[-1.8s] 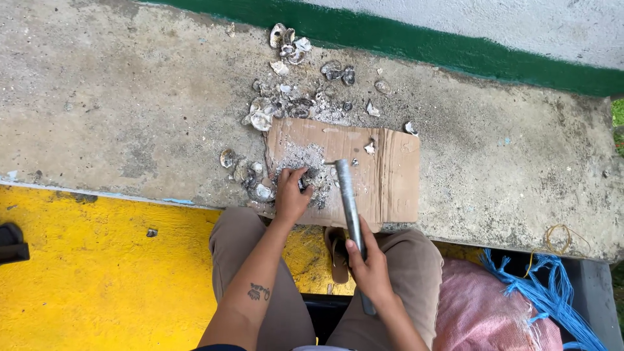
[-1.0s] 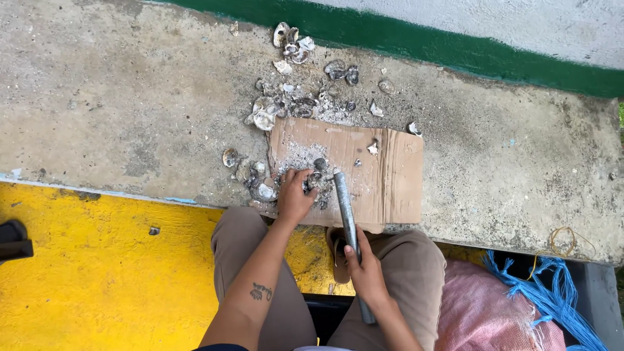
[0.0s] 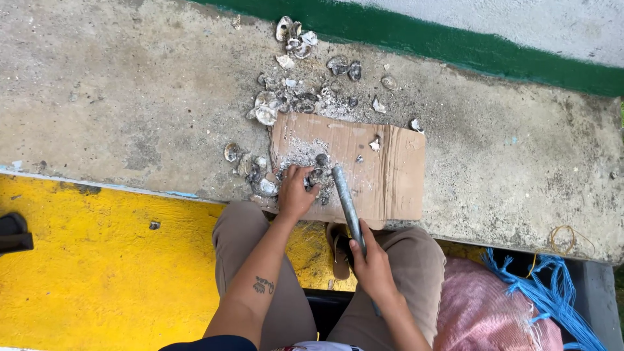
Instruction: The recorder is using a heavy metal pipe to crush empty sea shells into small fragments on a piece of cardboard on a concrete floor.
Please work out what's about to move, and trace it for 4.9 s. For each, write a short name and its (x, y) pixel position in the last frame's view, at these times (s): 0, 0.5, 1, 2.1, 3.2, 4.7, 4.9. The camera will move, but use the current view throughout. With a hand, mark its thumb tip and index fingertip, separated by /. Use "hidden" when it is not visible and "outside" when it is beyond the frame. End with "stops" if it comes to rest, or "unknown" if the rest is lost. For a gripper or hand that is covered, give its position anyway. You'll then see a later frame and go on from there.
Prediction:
metal pipe with a spike: (357, 239) (371, 233) (353, 243) (370, 261) (351, 246) (346, 241) (345, 245)
small gray and white oyster shell: (313, 177) (315, 176) (316, 178) (330, 180) (307, 179) (310, 183) (310, 184)
left hand: (319, 188)/(311, 171) (319, 188)/(310, 171) (320, 188)/(312, 171) (336, 184)/(329, 187) (304, 183)/(298, 183) (309, 187)/(301, 188) (308, 187)/(301, 190)
right hand: (352, 243)/(363, 221) (365, 243)/(377, 221) (348, 246)/(359, 224) (364, 268)/(378, 243) (345, 248)/(355, 226) (340, 247)/(353, 227) (340, 247)/(351, 226)

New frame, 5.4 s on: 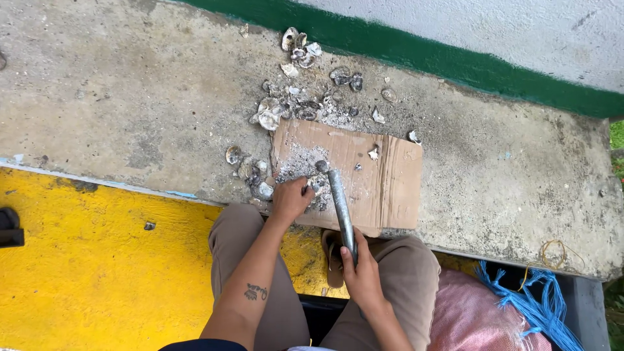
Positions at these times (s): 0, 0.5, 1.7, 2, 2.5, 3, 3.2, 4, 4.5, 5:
metal pipe with a spike: (349, 241) (351, 243) (349, 244) (350, 243) (349, 246) (354, 247) (368, 253) (377, 261) stops
small gray and white oyster shell: (312, 184) (313, 187) (314, 187) (313, 186) (314, 188) (311, 187) (308, 187) (231, 151) hidden hidden
left hand: (311, 190)/(303, 192) (311, 190)/(304, 192) (313, 190)/(305, 192) (313, 190)/(305, 192) (313, 189)/(305, 190) (312, 189)/(304, 192) (309, 185)/(303, 189) (223, 155)/(225, 155) (193, 105)/(189, 100) (316, 102)/(315, 95)
right hand: (343, 249)/(355, 230) (345, 245)/(355, 227) (344, 248)/(353, 228) (346, 249)/(357, 231) (344, 248)/(354, 229) (349, 250)/(357, 232) (362, 254)/(368, 237) (372, 261)/(378, 246) (370, 261)/(373, 249) (367, 266)/(374, 256)

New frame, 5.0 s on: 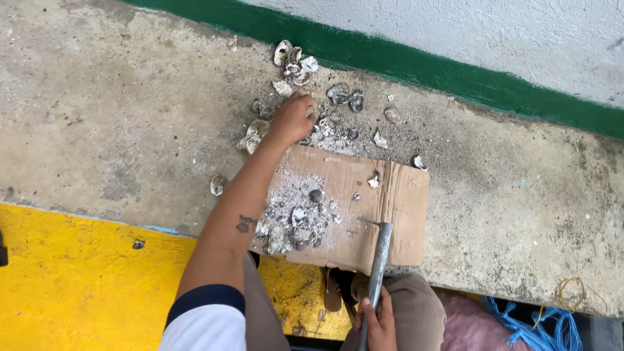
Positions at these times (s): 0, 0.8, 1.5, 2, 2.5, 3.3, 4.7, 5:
metal pipe with a spike: (373, 292) (366, 283) (353, 292) (351, 262) (347, 265) (355, 254) (349, 256) (344, 259)
rounded white and gray-brown oyster shell: (309, 64) (325, 73) (318, 200) (312, 197) (318, 192) stops
left hand: (312, 116)/(312, 108) (311, 71)/(314, 73) (302, 185)/(305, 184) (306, 196)/(301, 176) (311, 202)/(310, 181) (309, 198)/(307, 180) stops
right hand: (366, 298)/(374, 284) (358, 286)/(368, 274) (344, 297)/(355, 272) (341, 269)/(355, 244) (338, 273)/(354, 250) (342, 268)/(363, 245) (342, 266)/(360, 241) (336, 268)/(353, 242)

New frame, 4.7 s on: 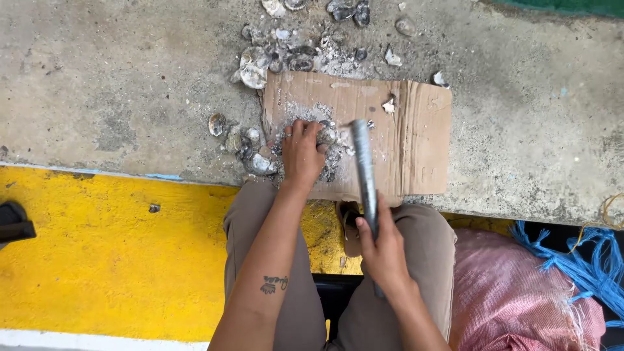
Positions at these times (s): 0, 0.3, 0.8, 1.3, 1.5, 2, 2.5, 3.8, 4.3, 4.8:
metal pipe with a spike: (370, 207) (365, 210) (377, 201) (385, 196) (368, 206) (386, 194) (378, 199) (364, 206) (374, 199) (388, 194)
right hand: (362, 217)/(382, 189) (356, 219)/(375, 192) (365, 217)/(388, 192) (366, 216)/(390, 192) (361, 219)/(383, 191) (369, 217)/(396, 192) (361, 217)/(383, 191) (356, 218)/(374, 189) (363, 219)/(386, 190) (369, 218)/(397, 192)

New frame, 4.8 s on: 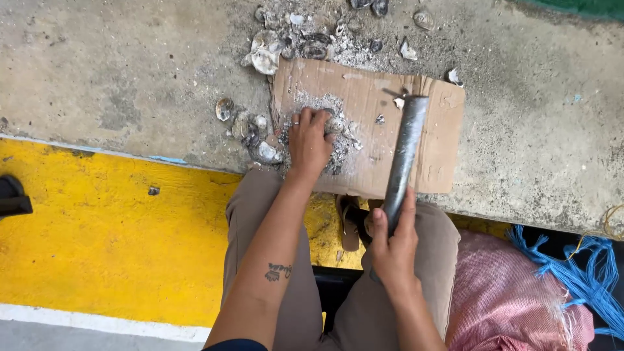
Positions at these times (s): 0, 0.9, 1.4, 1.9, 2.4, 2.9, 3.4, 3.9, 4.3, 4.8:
metal pipe with a spike: (396, 188) (365, 201) (370, 199) (373, 197) (388, 188) (367, 199) (366, 200) (380, 194) stops
right hand: (375, 212)/(405, 187) (359, 212)/(382, 186) (362, 211)/(383, 184) (362, 213)/(383, 186) (368, 209)/(394, 184) (356, 210)/(377, 184) (358, 208)/(376, 182) (371, 205)/(394, 178) stops

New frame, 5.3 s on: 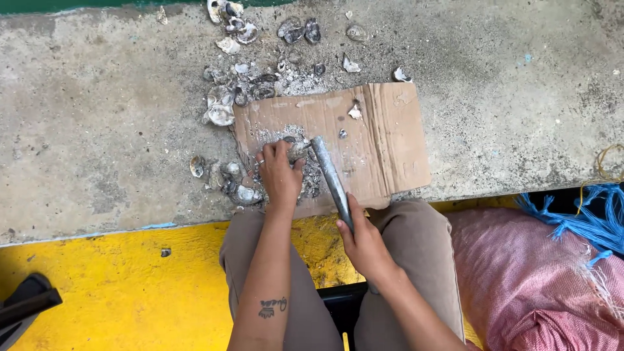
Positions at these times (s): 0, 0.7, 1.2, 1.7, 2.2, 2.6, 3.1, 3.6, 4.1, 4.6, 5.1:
metal pipe with a spike: (345, 214) (363, 207) (345, 219) (349, 220) (355, 206) (357, 204) (356, 209) (349, 217) (355, 214) (361, 206) (367, 218)
right hand: (342, 222)/(355, 193) (350, 219)/(363, 194) (338, 221)/(350, 195) (339, 225)/(351, 198) (348, 221)/(362, 193) (348, 219)/(364, 192) (345, 220)/(358, 194) (341, 223)/(353, 196) (348, 218)/(360, 191) (351, 221)/(367, 192) (363, 218)/(369, 195)

